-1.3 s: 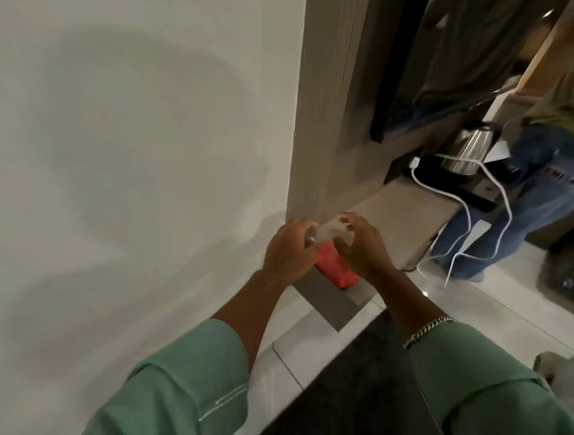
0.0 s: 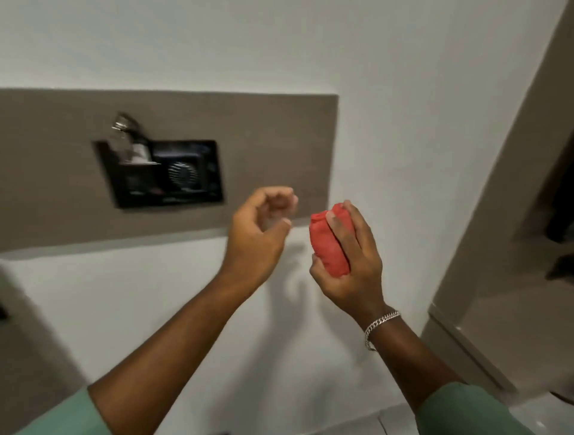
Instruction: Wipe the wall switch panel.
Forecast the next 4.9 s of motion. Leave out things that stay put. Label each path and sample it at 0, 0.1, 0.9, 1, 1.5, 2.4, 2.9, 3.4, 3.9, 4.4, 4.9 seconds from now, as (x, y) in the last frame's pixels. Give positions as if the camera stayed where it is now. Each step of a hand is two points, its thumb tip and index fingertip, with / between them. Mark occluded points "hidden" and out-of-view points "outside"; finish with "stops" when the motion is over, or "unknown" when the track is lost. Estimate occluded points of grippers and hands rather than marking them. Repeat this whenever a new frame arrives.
red cloth: (332, 240) (269, 215) (182, 171) (189, 172) (183, 167) (186, 175) (206, 179) (159, 170) (156, 180) (179, 182) (214, 201)
left hand: (272, 214)/(280, 190) (169, 173)/(180, 154) (88, 178)/(72, 126) (89, 178)/(69, 124) (90, 176)/(62, 120) (90, 174)/(53, 117) (91, 174)/(53, 117) (86, 174)/(51, 117) (87, 174)/(52, 118) (97, 194)/(64, 138) (219, 215)/(202, 199)
right hand: (310, 252)/(324, 208) (259, 233)/(271, 183) (173, 172)/(188, 145) (178, 167)/(191, 143) (172, 168)/(184, 141) (176, 178)/(193, 150) (193, 187)/(206, 158) (156, 159)/(178, 134) (152, 171)/(182, 148) (164, 193)/(188, 155) (213, 228)/(211, 174)

